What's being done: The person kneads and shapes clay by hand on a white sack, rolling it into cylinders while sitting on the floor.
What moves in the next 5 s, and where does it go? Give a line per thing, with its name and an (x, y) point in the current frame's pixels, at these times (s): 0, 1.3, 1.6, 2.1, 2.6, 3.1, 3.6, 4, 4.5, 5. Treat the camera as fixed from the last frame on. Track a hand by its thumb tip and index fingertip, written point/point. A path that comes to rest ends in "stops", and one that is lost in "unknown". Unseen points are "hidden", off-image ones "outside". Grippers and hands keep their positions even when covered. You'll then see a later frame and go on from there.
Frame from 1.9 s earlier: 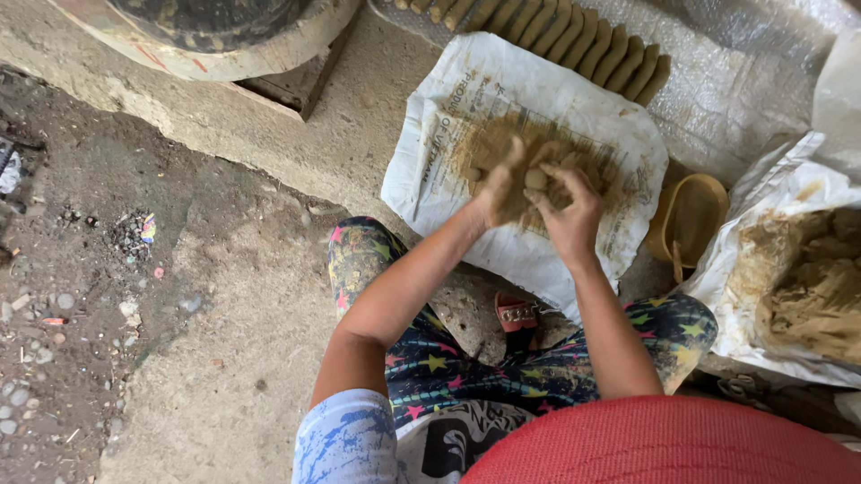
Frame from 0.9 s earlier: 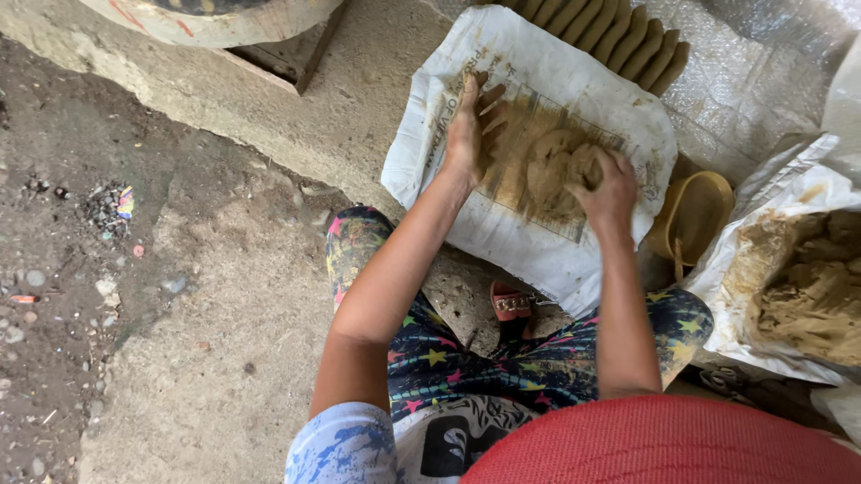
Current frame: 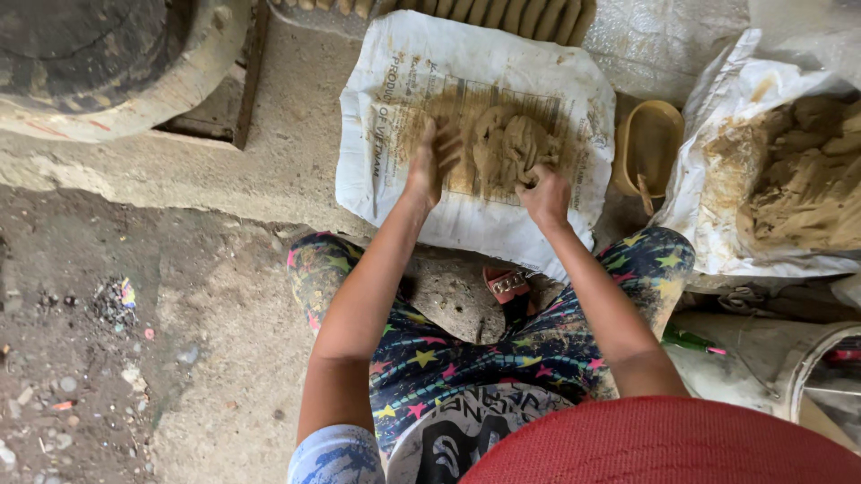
small clay ball: (530, 176) (528, 199) (504, 203) (504, 200) (488, 196) (500, 187) (470, 202) (460, 185) (464, 182) (468, 179)
left hand: (429, 120)/(448, 116) (500, 192)/(479, 179) (487, 164)/(517, 173) (493, 174)/(498, 171) (485, 164)/(496, 165) (489, 160)/(504, 166) (483, 153)/(516, 145) (458, 141)/(500, 116) (463, 124)/(448, 107) (438, 129)/(486, 120)
right hand: (520, 186)/(531, 178) (526, 197)/(523, 197) (509, 206)/(506, 203) (500, 205)/(509, 194) (533, 199)/(533, 189) (493, 185)/(499, 181) (454, 173)/(466, 139) (442, 148)/(448, 123) (421, 213)/(418, 149) (466, 104)/(478, 64)

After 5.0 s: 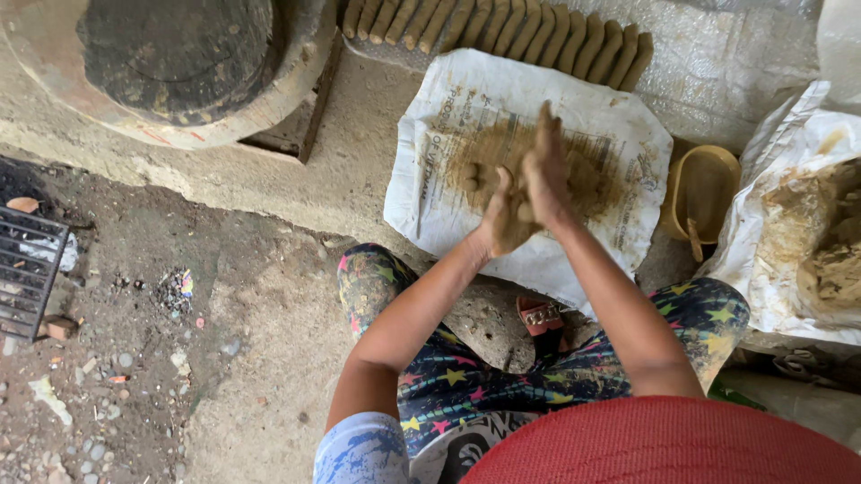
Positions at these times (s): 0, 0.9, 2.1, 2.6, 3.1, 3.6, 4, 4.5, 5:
small clay ball: (525, 211) (482, 173) hidden hidden (488, 185) stops
small clay ball: hidden hidden hidden hidden (593, 227) (585, 245) (540, 242) (534, 234) (536, 235)
left hand: (498, 158)/(546, 152) (391, 116)/(410, 95) (444, 123)/(461, 114) (448, 126)/(468, 114) (532, 181)/(529, 174) (543, 192)/(542, 185) (540, 203)/(575, 211) (541, 207)/(550, 192) (523, 196)/(542, 180)
right hand: (531, 139)/(546, 100) (483, 179)/(488, 161) (555, 225)/(563, 175) (565, 215)/(568, 209) (579, 230)/(589, 218) (585, 234)/(586, 234) (534, 248)/(538, 239) (552, 220)/(572, 194) (497, 242)/(515, 169)

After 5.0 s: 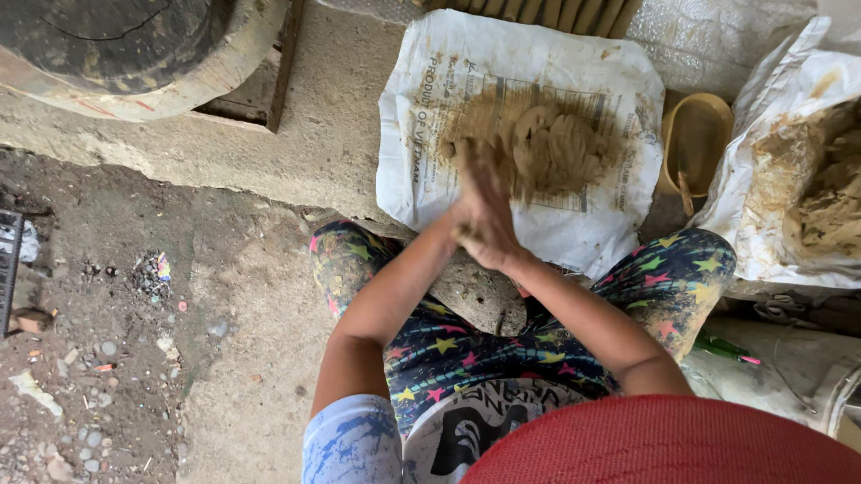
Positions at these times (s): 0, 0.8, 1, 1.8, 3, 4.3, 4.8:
small clay ball: (516, 198) (518, 200) (487, 195) (468, 178) (437, 170) (509, 182) (496, 196)
left hand: (501, 158)/(521, 141) (499, 152)/(530, 138) (483, 141)/(518, 127) (432, 149)/(478, 159) (442, 169)/(438, 161) (495, 171)/(510, 171) (500, 163)/(500, 148)
right hand: (473, 206)/(489, 128) (483, 174)/(502, 116) (466, 199)/(477, 127) (510, 134)/(530, 89) (571, 170)/(582, 153) (508, 191)/(517, 171) (487, 161)/(515, 121)

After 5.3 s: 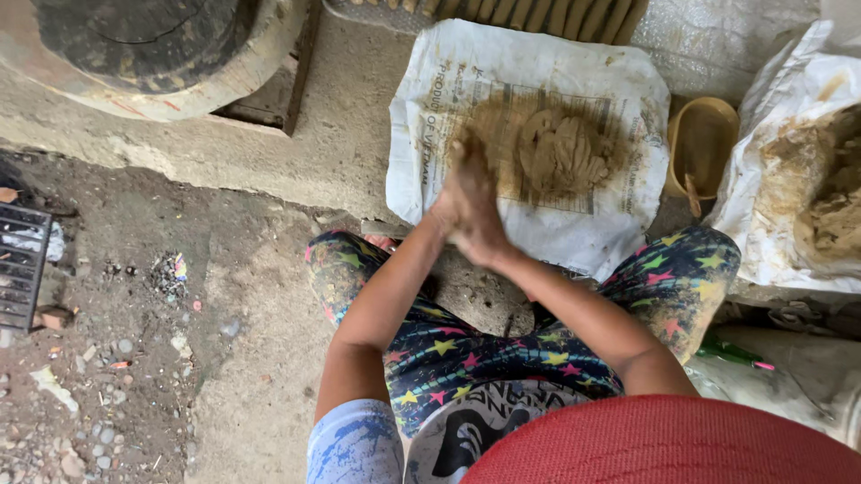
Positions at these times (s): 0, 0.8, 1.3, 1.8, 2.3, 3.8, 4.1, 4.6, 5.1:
small clay ball: hidden hidden (488, 207) (447, 173) stops
small clay ball: hidden hidden hidden hidden hidden (574, 162) (573, 186) (526, 217) (508, 215)
left hand: (446, 154)/(487, 129) (452, 151)/(501, 145) (457, 170)/(498, 181) (429, 161)/(444, 168) (512, 198)/(504, 159) (537, 235)/(541, 189) (532, 240)/(539, 192) (528, 174)/(557, 198) (532, 188)/(553, 203)
right hand: (454, 203)/(462, 166) (454, 200)/(465, 151) (504, 158)/(518, 124) (563, 180)/(567, 154) (558, 164)/(571, 117) (578, 176)/(571, 155) (571, 198)/(568, 186) (534, 225)/(534, 211) (531, 195)/(541, 177)

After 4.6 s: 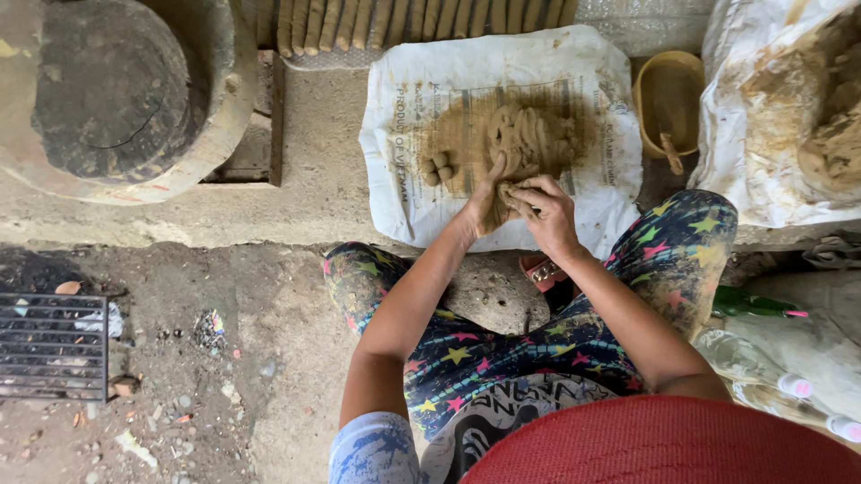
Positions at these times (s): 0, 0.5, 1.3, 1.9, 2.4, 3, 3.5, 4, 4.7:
small clay ball: (511, 196) (495, 199) hidden hidden hidden (496, 167) (453, 179) stops
left hand: (499, 155)/(537, 171) (507, 168)/(533, 177) (473, 155)/(519, 157) (454, 151)/(509, 151) (450, 148)/(510, 148) (432, 139)/(501, 140) (327, 133)/(348, 109) (340, 127)/(361, 109) (387, 126)/(408, 114)
right hand: (517, 203)/(512, 189) (505, 175)/(512, 154) (448, 215)/(453, 149) (447, 202)/(451, 142) (448, 201)/(457, 129) (467, 124)/(483, 101) (439, 163)/(429, 147) (438, 165)/(415, 148) (559, 152)/(544, 115)

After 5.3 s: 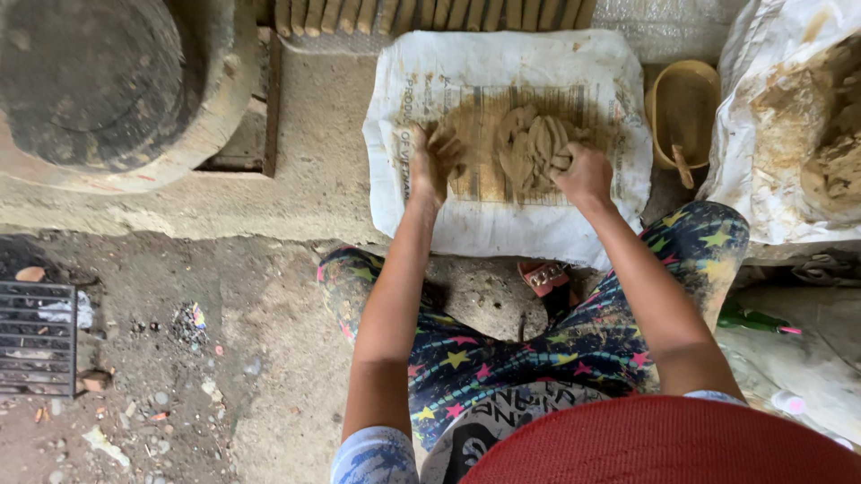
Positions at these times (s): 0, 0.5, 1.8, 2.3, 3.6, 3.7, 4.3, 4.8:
small clay ball: (562, 161) (510, 185) (492, 186) hidden (495, 192) (495, 189) (492, 170) (462, 160)
left hand: (417, 124)/(439, 121) (500, 163)/(512, 179) (489, 156)/(506, 146) (496, 158)/(519, 143) (457, 152)/(512, 150) (463, 153)/(520, 152) (434, 144)/(501, 134) (352, 113)/(375, 98)
right hand: (548, 171)/(563, 160) (522, 181)/(544, 163) (488, 186)/(496, 180) (444, 195)/(472, 125) (445, 164)/(457, 117) (438, 204)/(440, 140) (475, 123)/(497, 93) (456, 160)/(452, 151)

